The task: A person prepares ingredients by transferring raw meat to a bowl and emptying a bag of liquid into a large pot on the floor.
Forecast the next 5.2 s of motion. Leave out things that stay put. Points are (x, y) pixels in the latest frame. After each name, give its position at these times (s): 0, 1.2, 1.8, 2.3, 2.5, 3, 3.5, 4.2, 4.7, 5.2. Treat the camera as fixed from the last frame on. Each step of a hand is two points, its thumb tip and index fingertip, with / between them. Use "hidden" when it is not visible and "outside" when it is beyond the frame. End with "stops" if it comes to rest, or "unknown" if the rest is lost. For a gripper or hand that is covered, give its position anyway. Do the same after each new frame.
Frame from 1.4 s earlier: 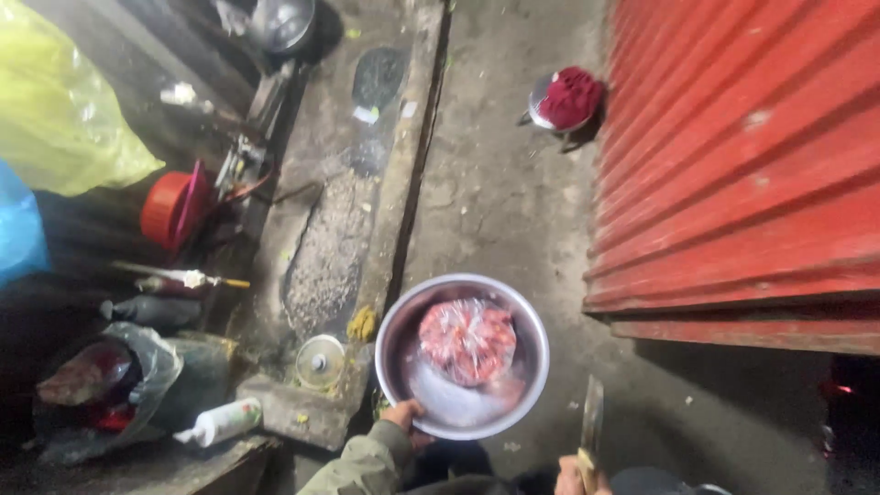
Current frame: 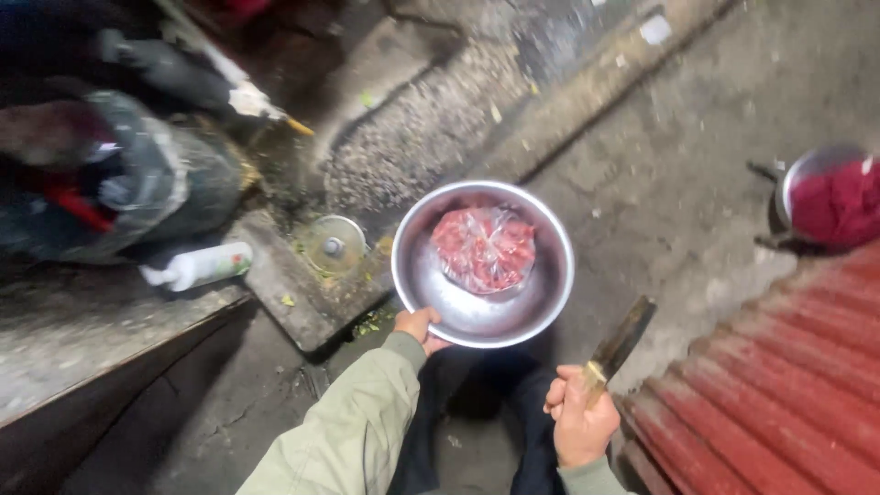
steel bowl: (483, 264) (371, 169) (378, 187) stops
wooden-handled knife: (613, 355) (515, 173) (488, 168) (487, 175) (478, 180) (476, 185) (441, 184) (404, 190) (411, 215) (401, 208)
clear plastic meat bag: (483, 249) (376, 165) (380, 163) (383, 159) (384, 161) (385, 170) (392, 200) (392, 199) (390, 206) (376, 197)
raw meat chunks: (483, 252) (377, 167) (380, 165) (388, 160) (389, 161) (391, 169) (397, 199) (405, 188) (405, 196) (399, 182)
left hand: (436, 320)/(432, 308) (379, 224)/(377, 217) (342, 190)/(341, 186) (377, 163)/(381, 159) (381, 164)/(385, 163) (379, 169)/(384, 174) (381, 193)/(373, 192) (407, 199)/(397, 201) (402, 198)/(397, 204) (387, 182)/(383, 188)
right hand: (579, 372)/(562, 370) (501, 197)/(494, 209) (487, 192)/(471, 194) (487, 208)/(473, 207) (482, 211)/(470, 209) (479, 216)/(468, 213) (446, 205)/(441, 214) (412, 204)/(416, 216) (409, 215)/(416, 226) (399, 214)/(404, 232)

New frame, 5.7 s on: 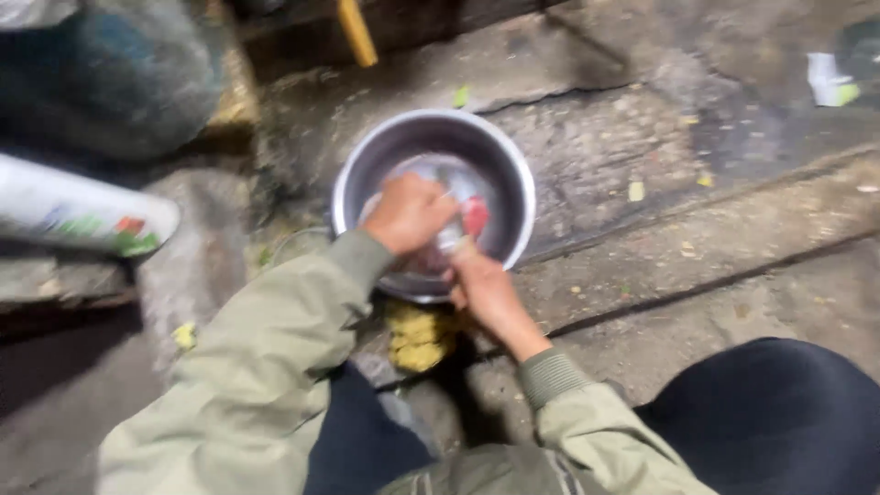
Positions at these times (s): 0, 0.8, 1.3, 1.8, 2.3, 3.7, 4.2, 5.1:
wooden-handled knife: (457, 247) (448, 245) (501, 211) (486, 218) (468, 246) (522, 109) (546, 127) (544, 170)
clear plastic meat bag: (437, 227) (425, 236) (433, 218) (426, 189) (373, 180) (438, 210) outside outside
raw meat chunks: (461, 223) (449, 231) (452, 211) (436, 239) (423, 224) stops
left hand: (449, 203)/(436, 215) (438, 185)/(423, 198) (424, 137)/(413, 168) (418, 112)/(429, 174) (365, 121)/(391, 177) (430, 160)/(420, 168) unknown
right hand: (457, 256)/(446, 285) (449, 272)/(442, 295) (488, 250)/(480, 269) (439, 265)/(460, 255) (449, 259)/(453, 272) (492, 194)/(499, 204) (512, 202)/(526, 227) (515, 242)/(519, 238)

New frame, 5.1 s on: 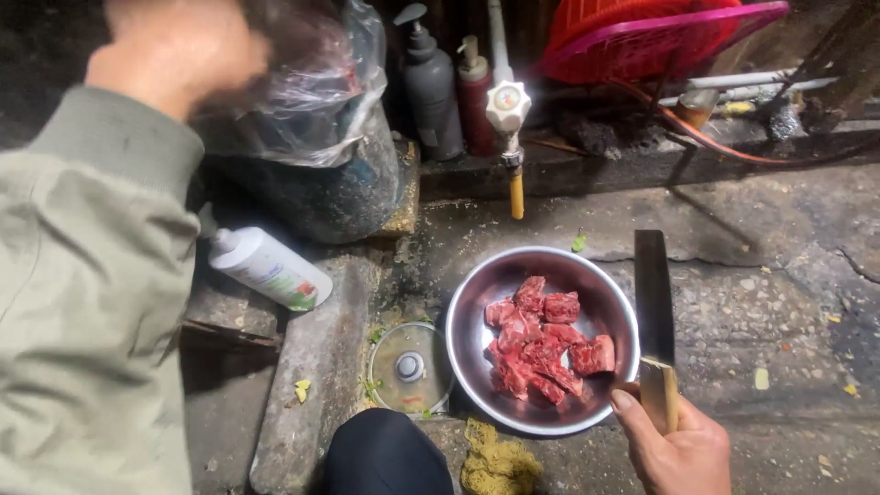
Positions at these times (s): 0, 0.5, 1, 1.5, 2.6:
wooden-handled knife: (656, 334) (659, 338) (673, 329) (751, 343) (775, 364)
clear plastic meat bag: (289, 62) (268, 45) hidden hidden hidden
left hand: (260, 73)/(241, 46) (244, 35)/(209, 28) unknown
right hand: (616, 395)/(621, 392) (619, 403)/(620, 398) (626, 395)/(627, 392) (674, 416)/(668, 413) (688, 435)/(677, 434)

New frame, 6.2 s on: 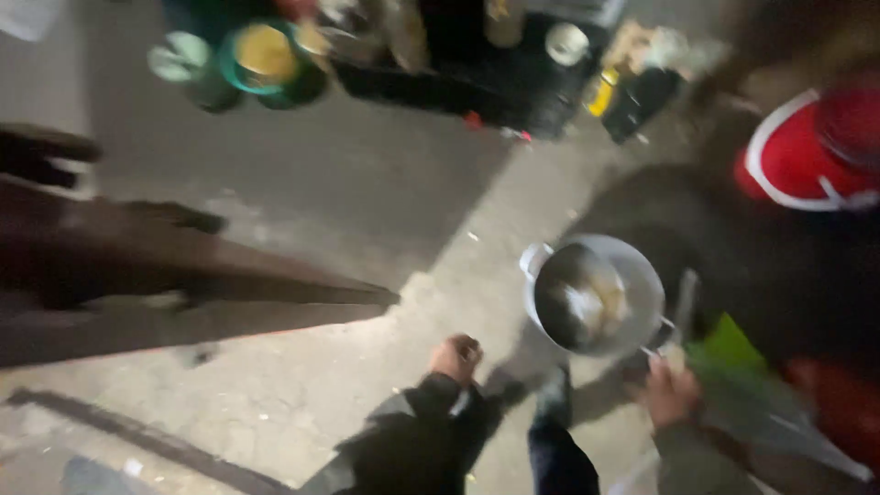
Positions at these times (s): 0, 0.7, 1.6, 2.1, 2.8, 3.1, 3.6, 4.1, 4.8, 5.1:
wooden-handled knife: (682, 316) (718, 323) (663, 303) (531, 374) (292, 403) (266, 383) (268, 384) (256, 383) (214, 389) (205, 393)
large two-handled pot: (597, 296) (603, 299) (547, 341) (440, 473) outside outside outside outside (238, 474) (233, 476)
large clear outer plastic bag: (580, 302) (588, 302) (535, 337) (428, 474) outside outside outside outside (256, 473) (255, 474)
left hand: (477, 350)/(479, 348) (545, 281)/(525, 265) (468, 352)/(458, 363) outside outside outside outside outside outside outside
right hand: (653, 363)/(660, 355) (690, 337)/(695, 353) (647, 334)/(648, 344) (541, 418)/(547, 421) (315, 433)/(330, 428) (288, 412)/(303, 405) (288, 412)/(304, 404) (276, 407)/(288, 400) (238, 399)/(248, 395) (231, 396)/(241, 390)

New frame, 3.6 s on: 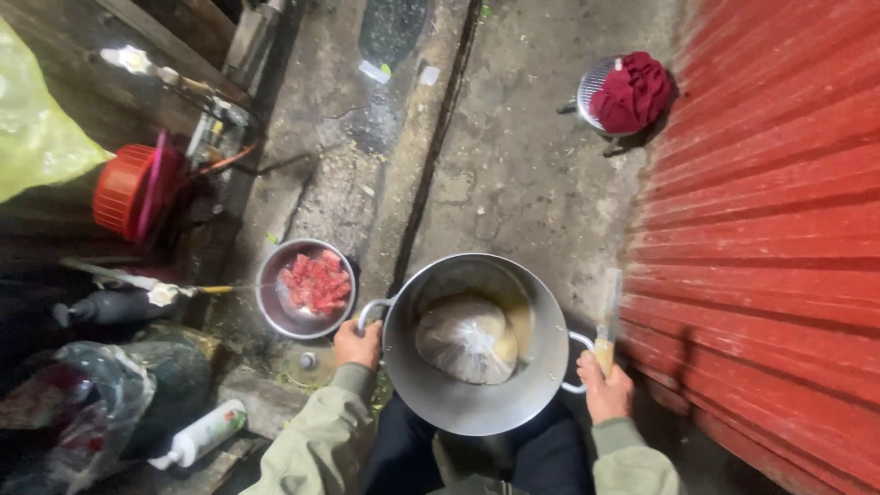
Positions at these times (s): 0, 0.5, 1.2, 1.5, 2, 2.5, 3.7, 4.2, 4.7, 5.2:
wooden-handled knife: (608, 322) (576, 269) (547, 194) (540, 182) (532, 195) (525, 204) (459, 240) (444, 246) (436, 255) (436, 251)
large two-handled pot: (476, 344) (460, 284) (456, 225) stops
large clear outer plastic bag: (466, 340) (454, 284) (453, 239) (452, 238) (471, 243) (467, 244) (448, 245) (449, 240) (440, 241) (433, 239)
left hand: (380, 323)/(363, 324) (378, 273)/(365, 271) (388, 220)/(376, 221) (394, 212)/(378, 212) (465, 225)/(468, 221) (453, 224)/(455, 228) (439, 235)/(437, 239) (431, 226)/(429, 230) (430, 230)/(429, 231) (424, 220)/(424, 225)
right hand: (583, 353)/(582, 358) (555, 298)/(555, 302) (535, 220)/(536, 227) (535, 209)/(538, 216) (523, 213)/(525, 216) (519, 222)/(521, 225) (464, 260)/(461, 266) (450, 264)/(447, 273) (441, 266)/(438, 273) (439, 262)/(436, 267)

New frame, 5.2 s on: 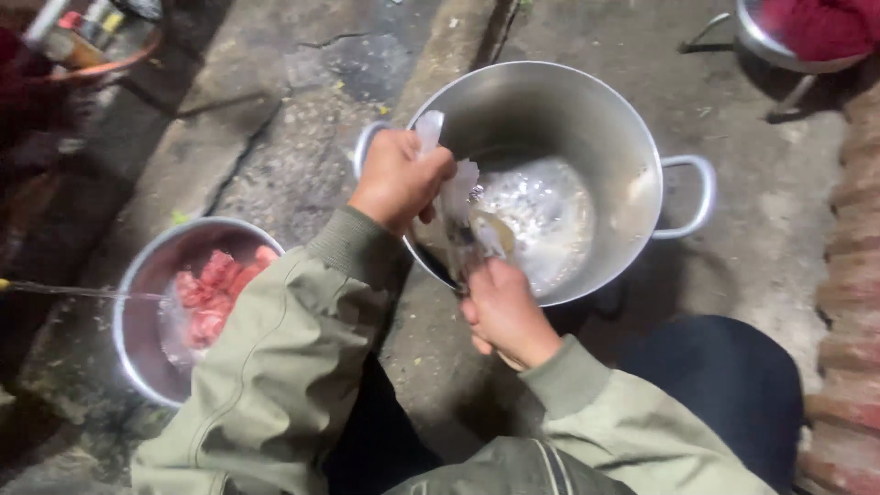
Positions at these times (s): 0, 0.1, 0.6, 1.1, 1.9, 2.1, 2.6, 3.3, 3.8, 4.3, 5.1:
wooden-handled knife: (463, 245) (454, 240) (520, 212) (514, 169) (584, 88) (592, 77) (641, 66) (642, 64) (645, 67) (650, 71) (607, 67)
large clear outer plastic bag: (461, 213) (444, 211) (489, 168) (482, 154) (514, 182) (552, 213) (567, 168) (578, 183) (572, 187) (552, 174) (517, 89)
left hand: (443, 169)/(442, 182) (434, 163)/(432, 178) (494, 102)/(476, 130) (492, 9)/(489, 48) (466, 133)/(422, 91) (507, 237)/(483, 198) (509, 187)/(510, 178) (599, 240)/(552, 211) (569, 212)/(564, 209) (513, 165)/(520, 165) (476, 78)/(480, 70)
right hand: (469, 270)/(461, 279) (468, 269)/(462, 280) (487, 248)/(510, 239) (497, 205)/(520, 225) (584, 174)/(603, 191) (588, 163)/(603, 181) (606, 147)/(624, 168) (588, 141)/(606, 162) (590, 138)/(605, 164) (616, 134)/(618, 159) (551, 155)/(573, 145)

